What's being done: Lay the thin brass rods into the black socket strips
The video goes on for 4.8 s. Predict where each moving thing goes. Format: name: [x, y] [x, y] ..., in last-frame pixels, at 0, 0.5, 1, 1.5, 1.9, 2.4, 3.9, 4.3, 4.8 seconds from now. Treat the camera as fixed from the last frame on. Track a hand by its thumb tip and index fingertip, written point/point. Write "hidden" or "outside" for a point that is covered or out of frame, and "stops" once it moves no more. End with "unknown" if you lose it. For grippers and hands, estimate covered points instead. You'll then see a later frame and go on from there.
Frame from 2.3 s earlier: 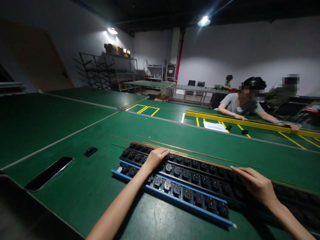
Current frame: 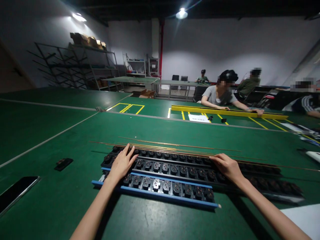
left hand: [136, 156]/[134, 147] [134, 156]/[136, 150] [127, 159]/[136, 154] [127, 162]/[136, 156] [128, 159]/[136, 155] [130, 163]/[137, 156] [144, 154]/[140, 143] [155, 155]/[151, 145] [156, 155]/[149, 144]
right hand: [214, 161]/[209, 159] [214, 160]/[210, 159] [246, 159]/[241, 155] [292, 183]/[280, 166] [287, 181]/[275, 165] [284, 181]/[270, 164] unknown

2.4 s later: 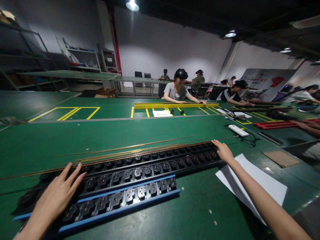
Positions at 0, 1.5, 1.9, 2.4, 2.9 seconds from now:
left hand: [75, 189]/[88, 175] [96, 170]/[88, 158] [112, 166]/[107, 156] [113, 166]/[104, 155] [115, 168]/[104, 155]

